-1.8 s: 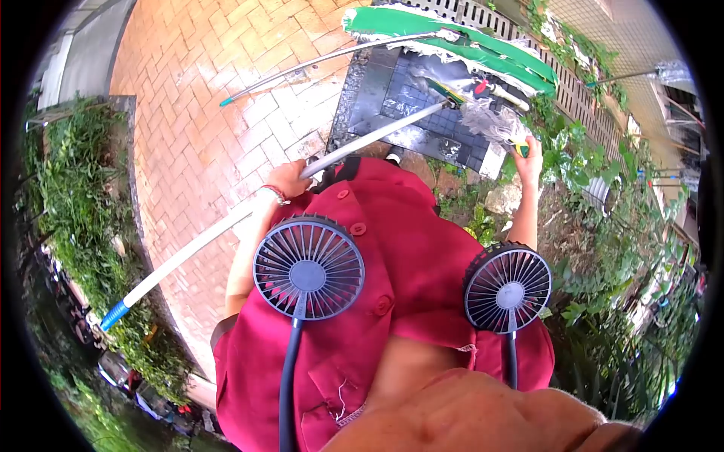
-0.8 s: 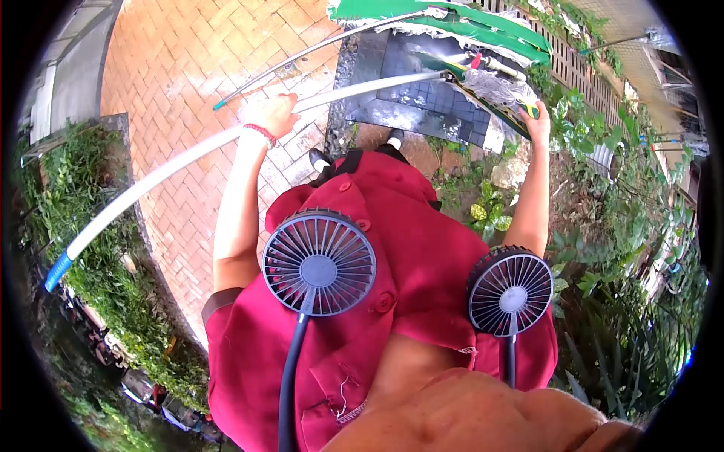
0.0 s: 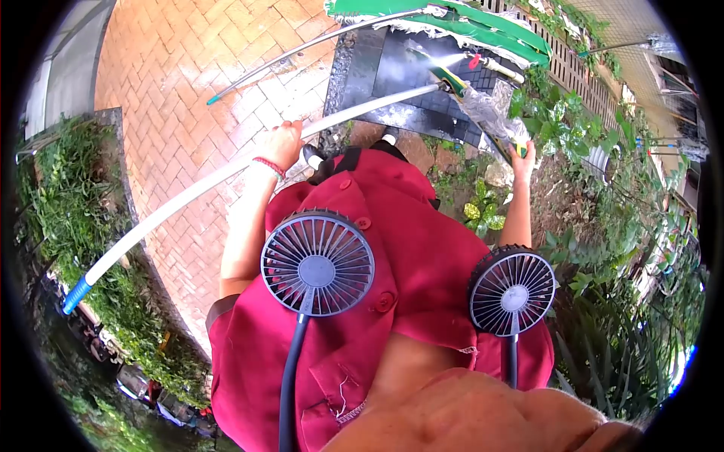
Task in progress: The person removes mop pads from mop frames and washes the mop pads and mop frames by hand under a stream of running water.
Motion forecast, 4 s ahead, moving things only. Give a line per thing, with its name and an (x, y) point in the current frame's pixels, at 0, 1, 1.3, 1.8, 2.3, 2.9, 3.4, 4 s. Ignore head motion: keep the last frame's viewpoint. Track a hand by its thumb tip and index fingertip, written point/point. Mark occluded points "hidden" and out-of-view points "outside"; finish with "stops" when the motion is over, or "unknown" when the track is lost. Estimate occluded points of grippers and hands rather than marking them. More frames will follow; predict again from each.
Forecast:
flat mop with white pole and green fringed head: (376, 104) (389, 102) (393, 106) (380, 129) (379, 121) (384, 112) (397, 118) (403, 112)
left hand: (300, 142)/(294, 132) (320, 174)/(317, 162) (336, 178)/(333, 180) (318, 195)/(316, 194) (340, 183)/(340, 185) (337, 174)/(334, 176) (343, 178)/(340, 180) (354, 175)/(348, 173)
right hand: (510, 145)/(522, 141) (514, 73)/(527, 64) (477, 98)/(493, 89) (452, 164)/(465, 153) (434, 108)/(435, 91) (458, 105)/(458, 92) (462, 153)/(475, 136) (474, 92)/(486, 76)

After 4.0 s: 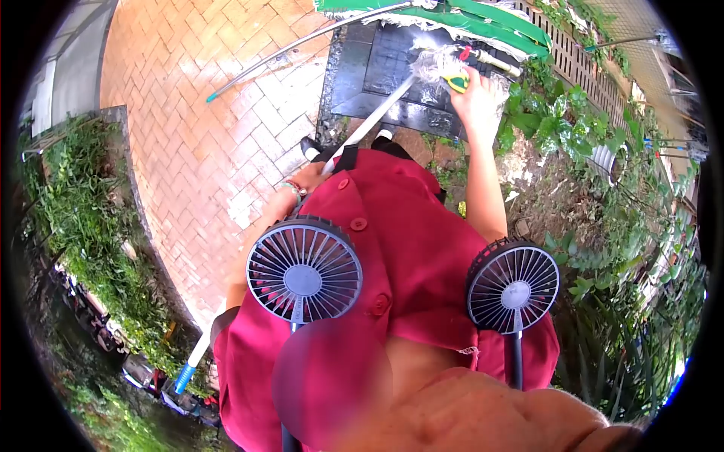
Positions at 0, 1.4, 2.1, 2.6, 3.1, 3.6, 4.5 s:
flat mop with white pole and green fringed head: (380, 111) (382, 101) (380, 118) (374, 132) (389, 110) (389, 108) (381, 120)
left hand: (334, 174)/(331, 172) (332, 164)/(330, 156) (330, 163)/(330, 153) (306, 183)/(308, 173) (330, 168)/(332, 164) (332, 171)/(333, 166) (308, 173)/(303, 168)
right hand: (456, 88)/(468, 69) (470, 70)/(483, 55) (458, 156)/(468, 137) (469, 160)/(482, 146) (521, 74)/(523, 56) (526, 78)/(532, 65) (504, 170)/(511, 167)

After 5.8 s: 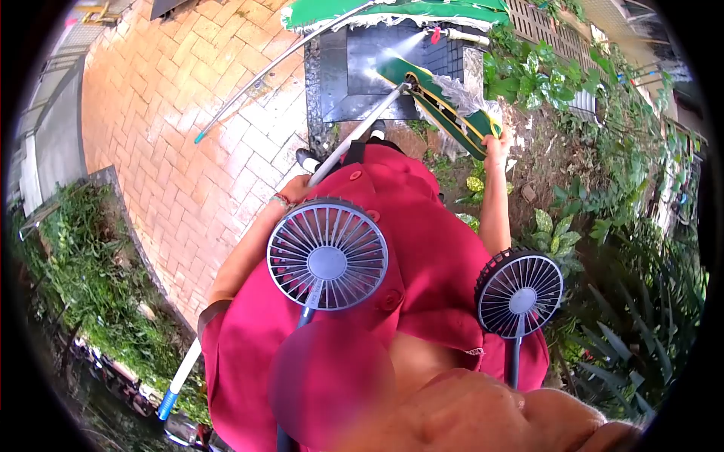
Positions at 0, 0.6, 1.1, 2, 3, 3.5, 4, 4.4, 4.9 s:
flat mop with white pole and green fringed head: (372, 118) (361, 121) (372, 99) (375, 87) (386, 88) (384, 90) (363, 121) (368, 122) (392, 107)
left hand: (320, 188)/(315, 185) (318, 184)/(314, 183) (326, 167)/(320, 166) (328, 156)/(323, 158) (340, 158)/(330, 161) (339, 160)/(335, 156) (335, 167)/(332, 167) (317, 189)/(315, 179) (347, 173)/(346, 166)
right hand: (486, 139)/(490, 123) (436, 135)/(435, 122) (437, 95)/(435, 78) (458, 58)/(458, 43) (462, 60)/(466, 48) (465, 58)/(467, 44) (429, 126)/(435, 107) (464, 117)/(470, 105) (516, 72)/(514, 62)

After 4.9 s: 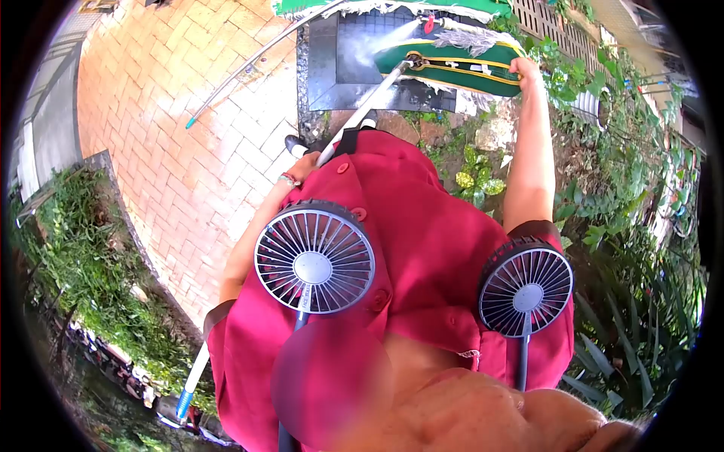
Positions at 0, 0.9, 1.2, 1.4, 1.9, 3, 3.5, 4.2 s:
flat mop with white pole and green fringed head: (373, 99) (376, 104) (379, 103) (382, 104) (374, 111) (373, 105) (360, 107) (343, 121)
left hand: (325, 167)/(325, 159) (323, 168)/(317, 159) (314, 177)/(310, 167) (325, 168)/(320, 162) (323, 169)/(322, 162) (321, 151)/(318, 148) (308, 165)/(307, 158) (298, 180)/(296, 173)
right hand: (512, 68)/(510, 57) (519, 112)/(522, 102) (538, 113)/(540, 99) (525, 94)/(526, 79) (511, 108)/(512, 95) (482, 146)/(489, 137) (489, 111)/(492, 99) (416, 154)/(414, 140)

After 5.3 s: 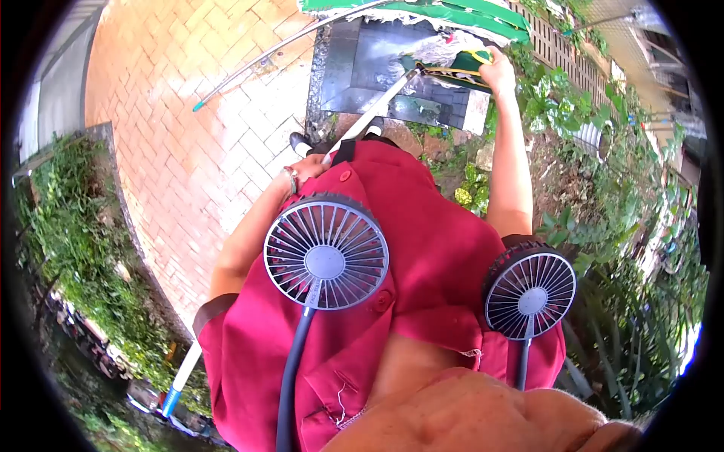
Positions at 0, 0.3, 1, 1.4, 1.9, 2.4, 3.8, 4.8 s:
flat mop with white pole and green fringed head: (380, 103) (381, 106) (386, 110) (397, 99) (349, 130) (366, 106) (373, 90) (357, 99)
left hand: (330, 167)/(336, 168) (329, 163)/(331, 161) (328, 165)/(323, 160) (325, 178)/(324, 172) (313, 185)/(312, 181) (322, 172)/(322, 169) (321, 143)/(323, 134) (317, 149)/(315, 139)
right hand: (485, 64)/(483, 48) (496, 100)/(499, 86) (508, 148)/(516, 138) (485, 63)/(484, 50) (376, 118)/(368, 109) (405, 85)/(396, 73) (432, 72)/(424, 59) (403, 85)/(394, 69)

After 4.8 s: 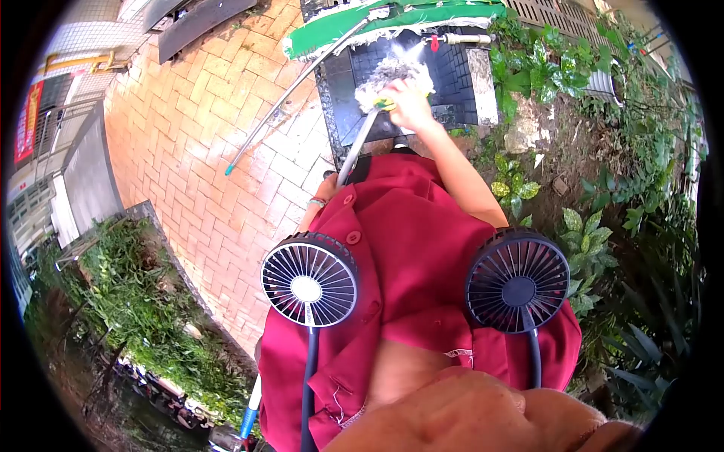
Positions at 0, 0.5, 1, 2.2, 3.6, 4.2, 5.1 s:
flat mop with white pole and green fringed head: (363, 132) (378, 123) (347, 162) (344, 179) (358, 161) (354, 150) (353, 143)
left hand: (344, 186)/(340, 178) (352, 180)/(350, 169) (330, 199)/(327, 192) unknown
right hand: (396, 108)/(382, 96) (446, 104)/(434, 88) (378, 165)/(367, 149) (354, 159)/(343, 150) (413, 206)/(406, 193) (405, 194)/(402, 180) (410, 179)/(409, 160)

